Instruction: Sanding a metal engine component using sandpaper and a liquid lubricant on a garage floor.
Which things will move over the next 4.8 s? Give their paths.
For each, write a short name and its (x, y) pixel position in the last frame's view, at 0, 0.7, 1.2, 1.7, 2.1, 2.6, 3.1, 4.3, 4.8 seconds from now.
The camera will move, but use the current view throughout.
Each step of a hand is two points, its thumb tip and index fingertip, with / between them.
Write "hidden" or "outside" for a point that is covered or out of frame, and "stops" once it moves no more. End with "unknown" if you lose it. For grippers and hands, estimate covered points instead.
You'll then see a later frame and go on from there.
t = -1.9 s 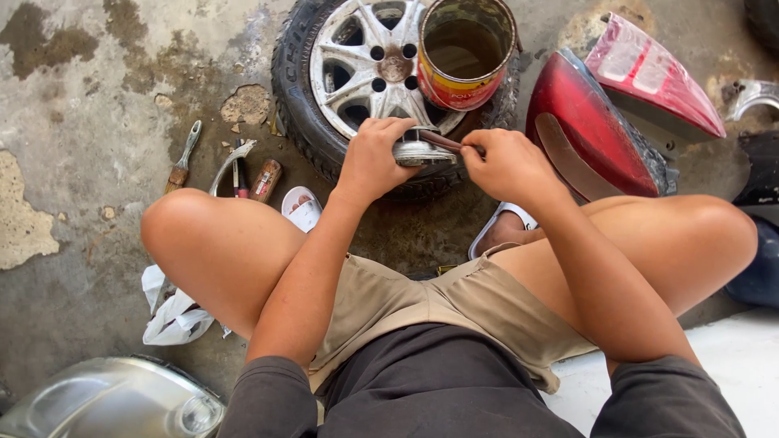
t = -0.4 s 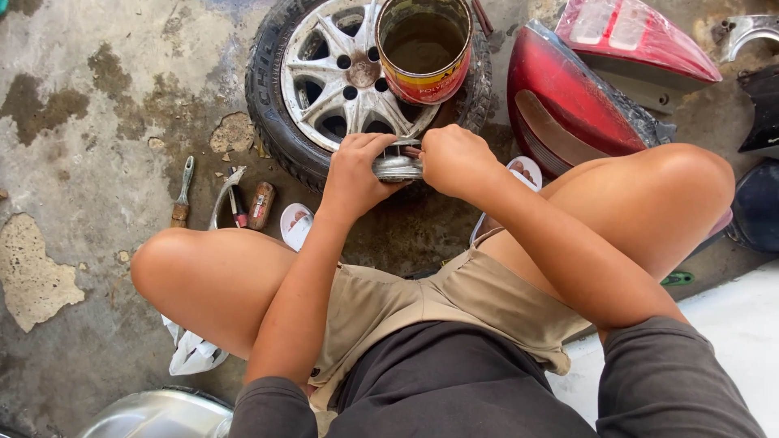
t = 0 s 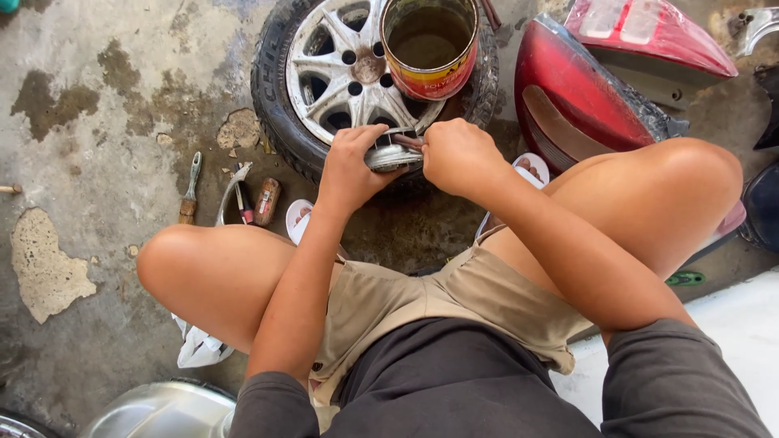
silver metal engine component: (392, 155) (386, 151) (377, 138) (376, 145) (375, 145) (399, 146) (432, 151) (450, 157) (450, 157)
sandpaper-wrapped tool with orange handle: (409, 142) (407, 141) (404, 128) (398, 132) (390, 130) (416, 130) (445, 130) (461, 135) (461, 137)
left hand: (403, 174)/(389, 128) (398, 172)/(385, 124) (388, 155)/(373, 113) (391, 164)/(378, 119) (394, 165)/(380, 119) (410, 164)/(391, 120) (432, 175)/(423, 125) (461, 177)/(446, 139) (455, 180)/(442, 139)
right hand: (431, 138)/(445, 164) (431, 140)/(445, 163) (427, 129)/(443, 152) (416, 133)/(427, 152) (412, 129)/(416, 140) (439, 132)/(447, 145) (464, 140)/(447, 134) (479, 144)/(466, 144) (476, 142)/(462, 143)

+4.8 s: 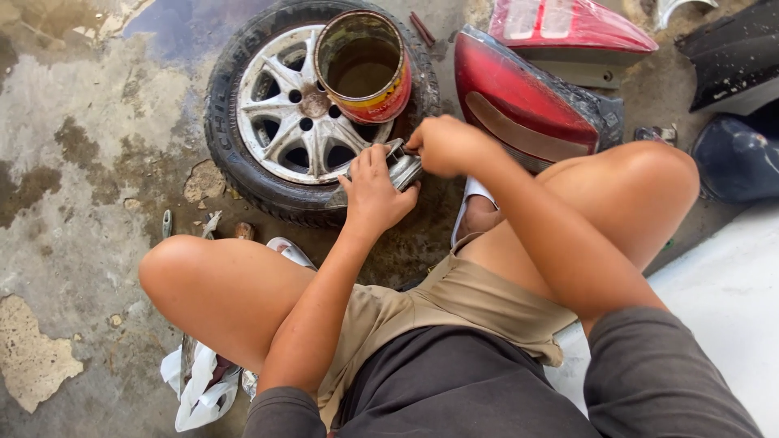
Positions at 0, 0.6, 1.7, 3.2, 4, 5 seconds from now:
silver metal engine component: (400, 168) (389, 169) (393, 172) (400, 181) (394, 180) (383, 175)
left hand: (410, 190)/(390, 152) (398, 190)/(375, 155) (403, 194)/(379, 159) (412, 207)/(393, 165) (402, 204)/(379, 169) (390, 203)/(365, 165)
right hand: (422, 150)/(411, 152) (424, 152)/(410, 153) (428, 150)/(426, 153) (418, 157)/(423, 158) (422, 154)/(425, 153) (440, 140)/(442, 135)

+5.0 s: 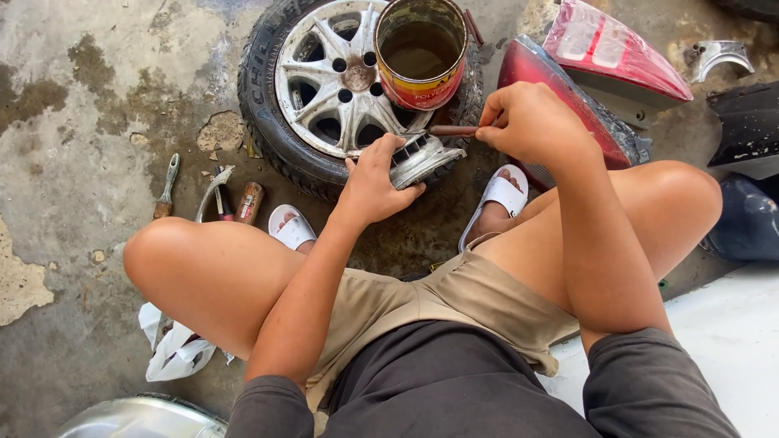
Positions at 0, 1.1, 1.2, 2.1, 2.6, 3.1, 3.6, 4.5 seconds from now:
silver metal engine component: (419, 159) (417, 166) (418, 167) (417, 173) (411, 161) (409, 162) (410, 164) (396, 172)
sandpaper-wrapped tool with orange handle: (460, 130) (439, 155) (439, 156) (464, 164) (501, 120) (434, 115) (438, 141) (473, 116)
left hand: (419, 188)/(403, 146) (408, 193)/(394, 144) (405, 193)/(395, 143) (407, 188)/(412, 154) (401, 180)/(391, 147) (403, 180)/(388, 158) (404, 182)/(391, 157) (404, 200)/(383, 149)
right hand: (487, 137)/(489, 133) (462, 166)/(458, 162) (462, 165)/(459, 164) (501, 168)/(488, 160) (534, 133)/(521, 124) (447, 142)/(431, 134) (429, 140)/(428, 145) (506, 145)/(489, 133)

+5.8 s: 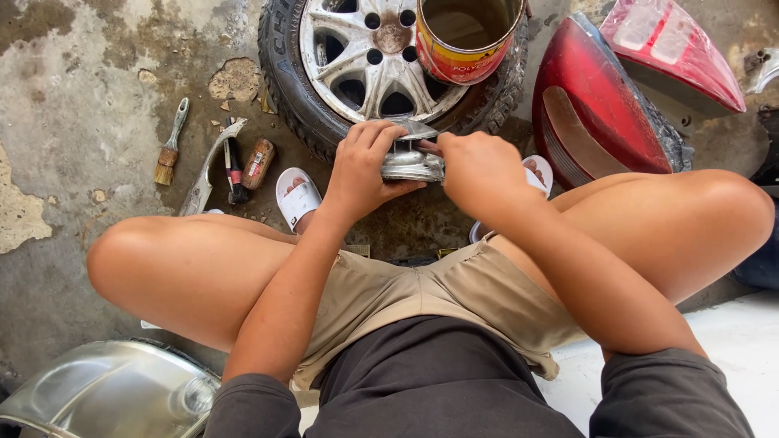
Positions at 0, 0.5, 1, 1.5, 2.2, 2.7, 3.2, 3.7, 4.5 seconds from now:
silver metal engine component: (411, 156) (418, 156) (425, 160) (429, 156) (429, 157) (429, 157) (435, 160) (429, 160) (424, 159)
sandpaper-wrapped tool with orange handle: (431, 146) (427, 147) (425, 158) (427, 159) (434, 157) (432, 142) (439, 160) (432, 156) (457, 161)
left hand: (421, 180)/(405, 132) (432, 182)/(417, 131) (437, 183)/(422, 133) (441, 184)/(426, 130) (435, 181)/(426, 129) (437, 186)/(432, 132) (442, 186)/(430, 133) (440, 184)/(427, 132) (434, 185)/(418, 133)
right hand: (451, 161)/(450, 154) (454, 167)/(459, 150) (459, 164)/(466, 160) (467, 158)/(479, 170) (475, 160)/(486, 177) (454, 156)/(465, 166) (486, 170)/(489, 185) (472, 163)/(473, 170) (516, 173)/(516, 171)

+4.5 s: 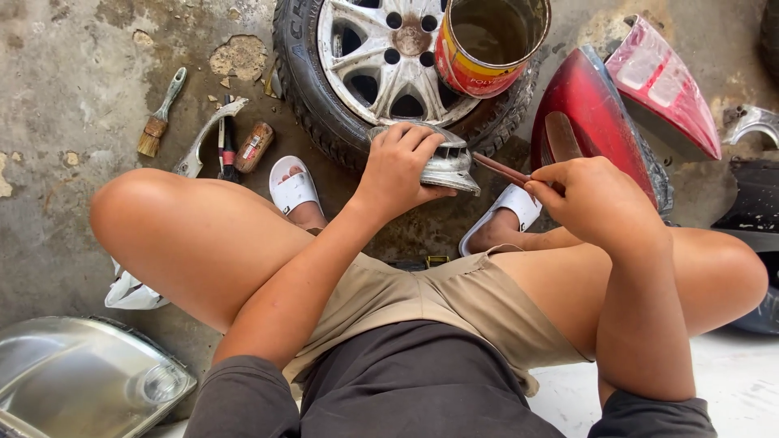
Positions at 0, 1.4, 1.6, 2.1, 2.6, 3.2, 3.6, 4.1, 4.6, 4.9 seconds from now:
silver metal engine component: (443, 164) (427, 127) (428, 123) (431, 140) (437, 144) (434, 142) (439, 140) (441, 140) (441, 137) (444, 143)
sandpaper-wrapped tool with orange handle: (506, 172) (451, 99) (451, 99) (451, 99) (451, 99) (451, 99) (451, 99) (451, 99) (451, 99) (467, 146)
left hand: (448, 191)/(443, 138) (436, 135)/(434, 102) (439, 133)/(435, 101) (437, 151)/(436, 117) (443, 156)/(444, 122) (442, 154)/(440, 118) (444, 152)/(444, 119) (447, 154)/(446, 117) (448, 151)/(445, 115) (451, 159)/(449, 123)
right hand: (538, 191)/(535, 189) (474, 76)/(485, 81) (458, 48)/(469, 72) (465, 74)/(477, 90) (457, 52)/(477, 99) (479, 78)/(489, 89) (461, 40)/(480, 84) (464, 27)/(478, 52) (450, 35)/(469, 71) (443, 119)/(448, 124)

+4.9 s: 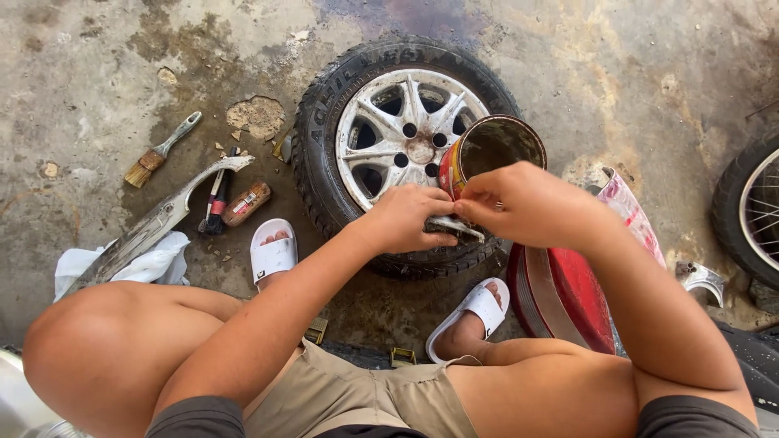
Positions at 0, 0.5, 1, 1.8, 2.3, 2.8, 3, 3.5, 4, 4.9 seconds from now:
silver metal engine component: (450, 226) (444, 249) (440, 243) (404, 239) (400, 229) (405, 240) (393, 234) (380, 212) (377, 190) (382, 182)
sandpaper-wrapped tool with orange handle: (489, 242) (486, 289) (484, 281) (470, 282) (450, 261) (441, 254) (429, 255) (424, 248) (419, 241) hidden
left hand: (454, 243)/(458, 211) (447, 280)/(460, 242) (426, 223)/(434, 211) (391, 229)/(422, 214) (387, 219)/(414, 205) (400, 225)/(419, 221) (372, 217)/(412, 210) (407, 228)/(389, 176) (411, 197)/(353, 155) (422, 219)/(409, 182)
right hand: (469, 212)/(467, 216) (461, 282)/(471, 252) (503, 302)/(493, 295) (476, 292)/(466, 282) (454, 274)/(449, 268) (442, 266)/(440, 259) (435, 264)/(430, 258) (412, 228)/(402, 229) (418, 241)/(410, 224) (412, 250)/(403, 247)

